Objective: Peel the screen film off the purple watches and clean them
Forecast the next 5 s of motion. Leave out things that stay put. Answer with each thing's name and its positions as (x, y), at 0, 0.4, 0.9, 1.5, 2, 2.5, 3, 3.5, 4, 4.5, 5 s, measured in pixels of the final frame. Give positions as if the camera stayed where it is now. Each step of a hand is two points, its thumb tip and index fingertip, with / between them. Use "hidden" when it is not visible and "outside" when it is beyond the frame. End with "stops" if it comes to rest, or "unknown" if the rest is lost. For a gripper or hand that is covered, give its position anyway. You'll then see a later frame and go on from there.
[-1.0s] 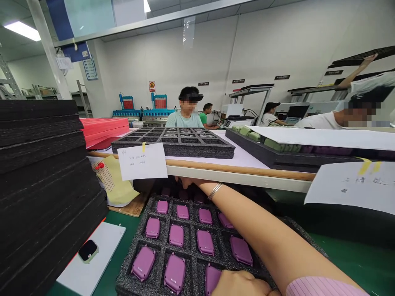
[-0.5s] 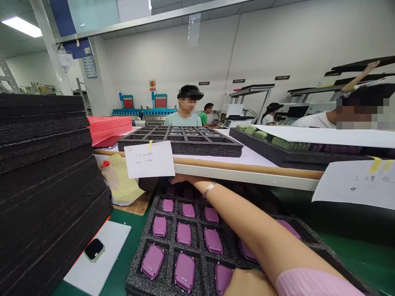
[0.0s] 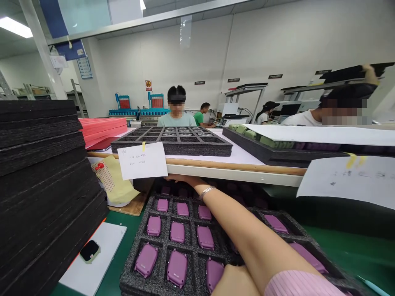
purple smartwatch: hidden (227, 211) outside (312, 293) outside (306, 289) (305, 292) (314, 291) (313, 292) (310, 289) (306, 291)
purple smartwatch: hidden (218, 211) (289, 291) (294, 286) (299, 289) (290, 285) (292, 292) (298, 285) (296, 285) (292, 283) (288, 282)
purple smartwatch: hidden (210, 213) (271, 283) (278, 281) (283, 285) (276, 283) (279, 295) (281, 281) (280, 281) (277, 280) (271, 271)
left hand: outside/(290, 294) outside (264, 243)/(279, 261) (275, 246)/(283, 268) (275, 249)/(286, 275) outside/(288, 271) outside/(313, 286) outside/(252, 221) outside/(298, 276) outside/(290, 272) (297, 286)/(282, 267)
right hand: (163, 177)/(164, 176) (208, 223)/(210, 205) outside/(276, 251) outside/(279, 222) outside/(286, 223) outside/(291, 236) outside/(246, 224) outside/(277, 217) outside/(284, 222) outside/(280, 222) outside/(272, 222)

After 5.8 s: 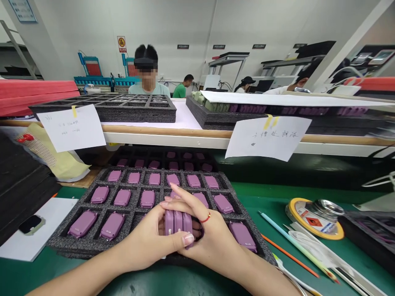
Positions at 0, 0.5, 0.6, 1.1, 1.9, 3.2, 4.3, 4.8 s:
purple smartwatch: (188, 224) (188, 226) (189, 227) (186, 224) (182, 214) stops
purple smartwatch: (178, 222) (178, 224) (179, 221) (174, 223) (169, 215) stops
purple smartwatch: (169, 222) (169, 225) (170, 222) (165, 223) (160, 216) stops
left hand: (196, 235)/(189, 211) (195, 239)/(187, 210) (193, 232)/(188, 210) (198, 239)/(187, 208) (194, 234)/(180, 200) (193, 231)/(179, 203) (193, 230)/(180, 204) (193, 234)/(184, 202)
right hand: (174, 239)/(172, 184) (169, 242)/(171, 183) (170, 239)/(172, 184) (170, 236)/(170, 185) (184, 224)/(171, 189) (184, 223)/(169, 190) (181, 216)/(168, 189) (180, 215)/(165, 192)

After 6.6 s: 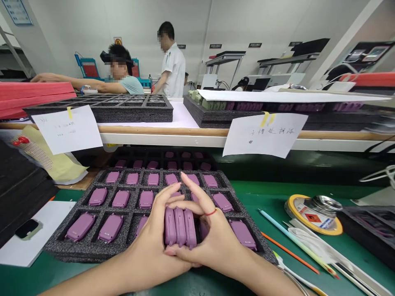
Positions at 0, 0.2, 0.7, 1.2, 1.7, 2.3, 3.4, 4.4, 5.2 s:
purple smartwatch: (190, 228) (185, 222) (175, 220) (172, 218) (170, 223) (171, 224) (171, 222) (187, 207) (189, 210)
purple smartwatch: (180, 226) (176, 221) (165, 223) (159, 222) (157, 226) (157, 228) (159, 223) (154, 215) (172, 223)
purple smartwatch: (170, 226) (167, 220) (155, 223) (151, 226) (150, 229) (150, 231) (152, 222) (148, 229) (158, 229)
clear screen film: hidden hidden (177, 219) (187, 192) (171, 223) (189, 191) hidden hidden hidden
clear screen film: hidden hidden hidden hidden hidden hidden hidden (154, 213) (187, 208)
left hand: (197, 257)/(175, 183) (198, 243)/(182, 192) (175, 204)/(181, 204) (166, 196)/(181, 207) (167, 199)/(185, 219) (167, 199)/(185, 212) (173, 203)/(176, 214) (162, 191)/(169, 205) (171, 195)/(185, 214)
right hand: (165, 250)/(184, 171) (170, 232)/(178, 181) (172, 233)/(182, 232) (188, 222)/(198, 203) (165, 256)/(168, 201) (198, 209)/(194, 196) (165, 248)/(168, 209) (187, 212)/(186, 198) (194, 206)/(194, 213)

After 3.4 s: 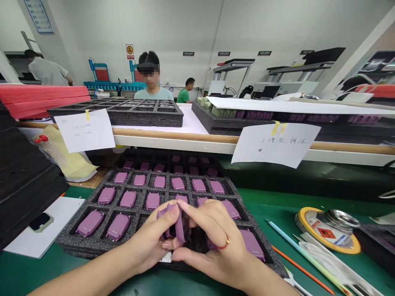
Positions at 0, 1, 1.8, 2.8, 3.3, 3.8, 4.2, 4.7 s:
purple smartwatch: (181, 224) (194, 211) (207, 205) stops
purple smartwatch: (169, 224) (163, 216) (181, 225) (179, 224) (178, 222) (182, 225) (191, 210) (195, 211)
purple smartwatch: (162, 222) (157, 229) (167, 230) (165, 229) (165, 228) (166, 229) (170, 227) (165, 220)
clear screen film: hidden (164, 214) (197, 211) (195, 206) (180, 221) hidden hidden hidden
left hand: (183, 205)/(185, 216) (171, 193)/(178, 208) (181, 198)/(194, 217) (179, 197)/(193, 216) (176, 194)/(189, 212) (178, 197)/(187, 215) (182, 203)/(184, 209) (170, 191)/(176, 217)
right hand: (174, 249)/(178, 211) (194, 216)/(193, 202) (204, 210)/(204, 217) (203, 218)/(202, 207) (194, 239)/(181, 237) (176, 241)/(180, 206) (188, 218)/(189, 193) (196, 212)/(193, 190)

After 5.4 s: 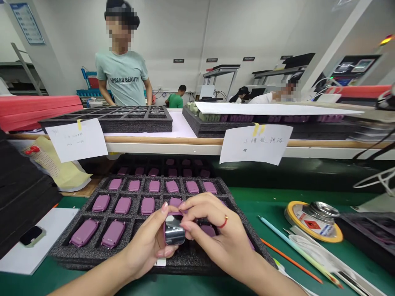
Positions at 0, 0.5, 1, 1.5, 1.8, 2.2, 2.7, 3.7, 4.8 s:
purple smartwatch: (174, 229) (173, 227) (172, 223) (173, 223) (175, 227) (175, 227) (175, 226) (179, 227) (188, 209)
clear screen film: (175, 228) (183, 207) (173, 222) (173, 223) (194, 208) (191, 187) (177, 225) hidden hidden
left hand: (174, 202)/(183, 218) (170, 199)/(184, 216) (168, 199)/(184, 214) (167, 198)/(180, 215) (173, 200)/(190, 216) (171, 198)/(191, 217) (170, 200)/(186, 218) (168, 198)/(177, 218) (172, 201)/(171, 225)
right hand: (186, 218)/(186, 225) (193, 223)/(190, 224) (182, 237)/(175, 241) (180, 225)/(182, 231) (207, 197)/(211, 210) (203, 196)/(205, 194) (192, 242)/(181, 241) (177, 239)/(176, 209) (188, 210)/(185, 184)

